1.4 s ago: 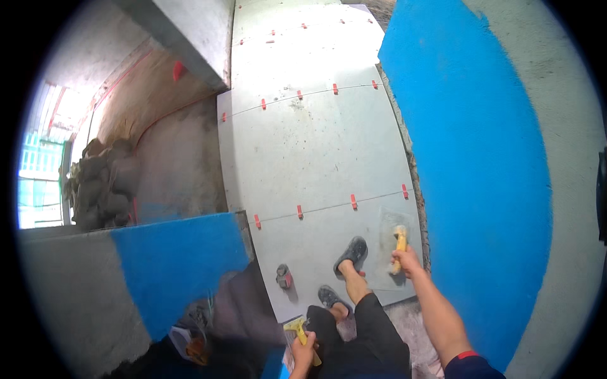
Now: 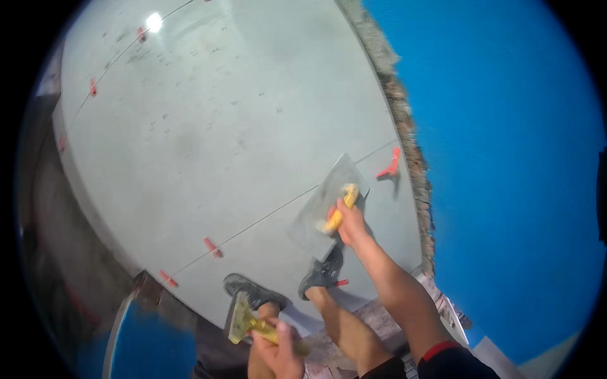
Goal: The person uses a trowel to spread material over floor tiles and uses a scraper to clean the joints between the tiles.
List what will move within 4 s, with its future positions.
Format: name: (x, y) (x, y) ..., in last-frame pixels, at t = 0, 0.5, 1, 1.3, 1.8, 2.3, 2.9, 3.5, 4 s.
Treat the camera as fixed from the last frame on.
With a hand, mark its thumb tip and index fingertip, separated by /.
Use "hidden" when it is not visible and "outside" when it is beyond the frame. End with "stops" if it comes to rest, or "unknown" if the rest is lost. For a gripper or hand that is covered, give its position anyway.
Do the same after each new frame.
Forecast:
flat trowel with yellow handle: (332, 208) (254, 233) (217, 243) (215, 247) (485, 188) (312, 41) (176, 20) (145, 41) (142, 27)
yellow scraper: (258, 326) (270, 322) (223, 340) (207, 340) (199, 304) (118, 220) hidden hidden hidden
red tile leveling wedge: (213, 247) (213, 247) (148, 254) (140, 252) stops
red tile leveling wedge: (387, 171) (381, 202) (381, 202) (381, 202) (381, 202) (381, 202) hidden hidden hidden
red tile leveling wedge: (141, 34) (141, 34) (141, 34) (141, 34) (141, 34) (141, 34) (117, 59) (116, 66) (116, 66)
left hand: (283, 319)/(279, 321) (286, 323)/(288, 316) (232, 342)/(233, 343) (214, 337)/(214, 337) (201, 296)/(203, 298) (120, 206)/(128, 211) unknown
right hand: (351, 193)/(351, 194) (255, 244)/(256, 235) (210, 258)/(212, 246) (213, 260)/(215, 248) (471, 191)/(474, 171) (308, 45)/(317, 38) (169, 28)/(184, 20) (145, 42)/(142, 40) (140, 27)/(137, 24)

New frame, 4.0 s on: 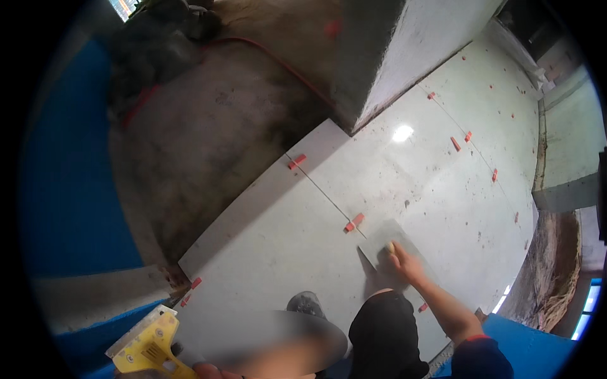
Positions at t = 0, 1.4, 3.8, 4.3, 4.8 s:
flat trowel with yellow handle: (394, 256) (323, 187) (419, 325) (409, 319) (435, 321)
yellow scraper: (156, 352) (138, 364) hidden hidden hidden
left hand: outside/(211, 378) outside unknown
right hand: (393, 258)/(398, 241) (327, 199)/(325, 183) (417, 330)/(421, 326) (414, 327)/(416, 323) (433, 329)/(435, 326)

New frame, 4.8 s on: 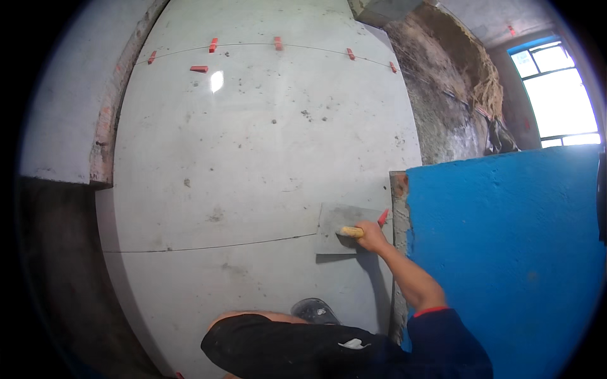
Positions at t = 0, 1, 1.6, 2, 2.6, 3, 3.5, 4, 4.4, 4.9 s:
flat trowel with yellow handle: (350, 231) (348, 278) stops
yellow scraper: hidden (89, 328) (256, 198) (343, 250) (337, 238) (376, 231) (367, 226) (363, 222) stops
red tile leveling wedge: (383, 218) (344, 127) stops
right hand: (358, 236)/(357, 232) (356, 255)/(362, 250) (328, 246)/(335, 235) (327, 267)/(324, 265) (329, 235)/(325, 238) (366, 227)/(360, 230) (355, 226)/(350, 232) (355, 218)/(349, 221) stops

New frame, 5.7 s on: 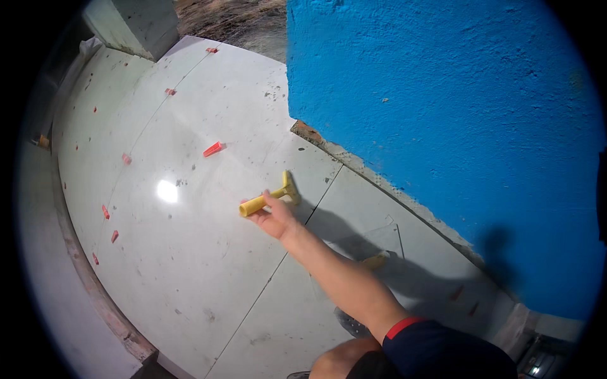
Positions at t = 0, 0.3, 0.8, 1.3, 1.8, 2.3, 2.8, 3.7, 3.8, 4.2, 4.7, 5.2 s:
yellow scraper: (273, 196) (299, 180) (291, 182) (283, 197) (309, 211) (325, 202) (293, 234) (290, 239) (286, 245) (274, 260) (286, 241) (290, 252)
right hand: (267, 190)/(260, 194) (291, 171)/(278, 171) (289, 170)/(276, 172) (282, 187)/(269, 190) (301, 213)/(293, 219) (338, 201)/(336, 198) (302, 232)/(302, 225) (310, 236)/(290, 232) (308, 238)/(288, 236) (298, 249)/(276, 250) (309, 235)/(286, 237) (316, 244)/(293, 248)

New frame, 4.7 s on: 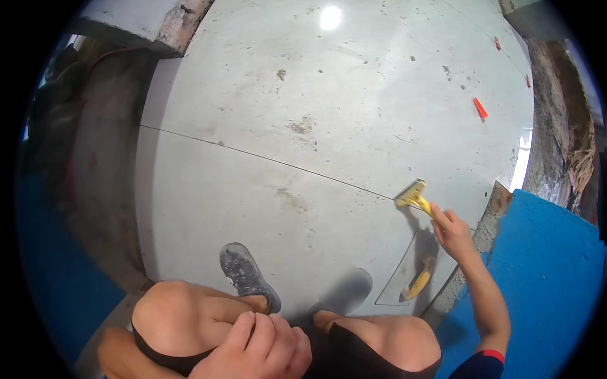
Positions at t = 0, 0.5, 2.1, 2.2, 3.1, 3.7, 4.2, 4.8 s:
yellow scraper: (421, 203) (418, 213) (254, 170) (252, 172) (236, 141) (231, 134) (227, 111) (197, 120)
left hand: (288, 366)/(292, 333) (282, 378)/(295, 345) outside/(281, 375) outside/(276, 377) (151, 364)/(153, 343) (163, 355)/(165, 323) (179, 361)/(187, 326) (173, 353)/(177, 321)
right hand: (432, 225)/(430, 204) (433, 237)/(431, 219) (287, 181)/(265, 166) (284, 182)/(263, 167) (260, 152)/(242, 141) (252, 113)/(240, 116) (238, 93)/(233, 95) (208, 98)/(203, 99)

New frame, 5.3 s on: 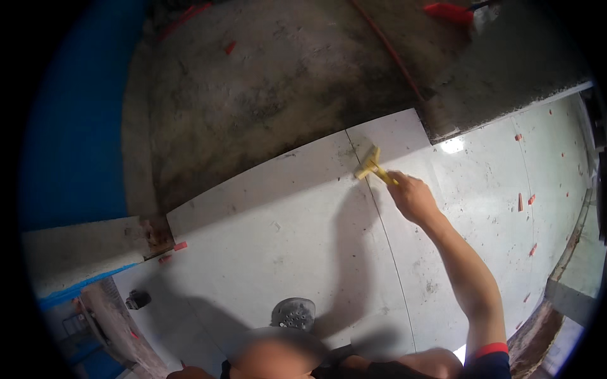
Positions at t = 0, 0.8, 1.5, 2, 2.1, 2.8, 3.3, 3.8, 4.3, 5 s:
yellow scraper: (377, 170) (413, 277) (408, 270) (408, 277) (404, 259) (394, 236) (392, 229) (386, 202) (378, 166) (386, 250)
right hand: (392, 187)/(392, 178) (416, 297)/(407, 298) (408, 292)/(401, 299) (406, 287)/(401, 295) (403, 281)/(399, 289) (395, 261)/(392, 268) (391, 251)/(388, 260) (385, 218)/(381, 229) (372, 179)/(369, 191) (402, 277)/(403, 256)

